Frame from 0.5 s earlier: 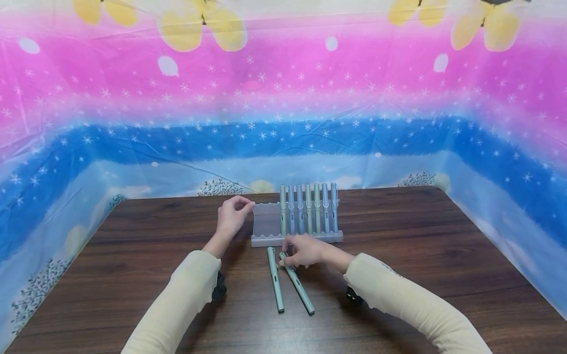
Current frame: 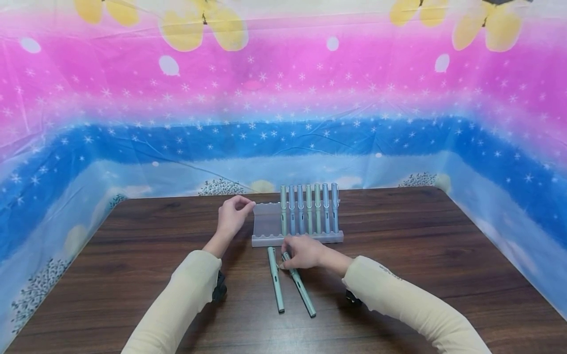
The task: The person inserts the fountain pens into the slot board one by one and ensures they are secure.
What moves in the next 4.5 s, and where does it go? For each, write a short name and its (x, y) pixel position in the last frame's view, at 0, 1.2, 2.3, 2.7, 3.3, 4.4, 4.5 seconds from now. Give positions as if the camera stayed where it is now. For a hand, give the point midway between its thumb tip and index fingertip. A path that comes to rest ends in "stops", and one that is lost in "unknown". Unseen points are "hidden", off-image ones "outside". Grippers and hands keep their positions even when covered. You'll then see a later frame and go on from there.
light green fountain pen: (299, 284) (288, 235) (281, 207) (278, 210) stops
right hand: (277, 255) (274, 207) (274, 182) (271, 186) (267, 193) stops

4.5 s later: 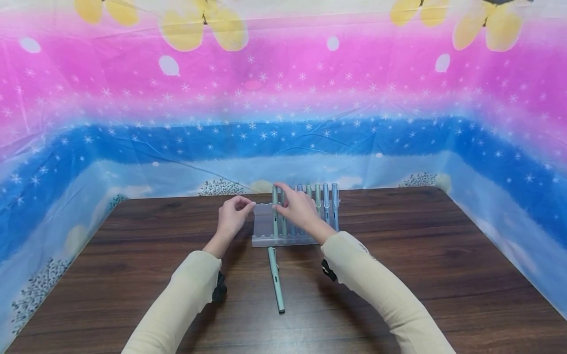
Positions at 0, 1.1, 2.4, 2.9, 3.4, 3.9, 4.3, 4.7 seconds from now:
light green fountain pen: (276, 280) (276, 280) (293, 279) (294, 280) (292, 282) (292, 286) (293, 280) (286, 259)
right hand: (269, 194) (271, 229) (272, 250) (271, 255) (273, 252) (272, 255) (271, 250) (270, 229)

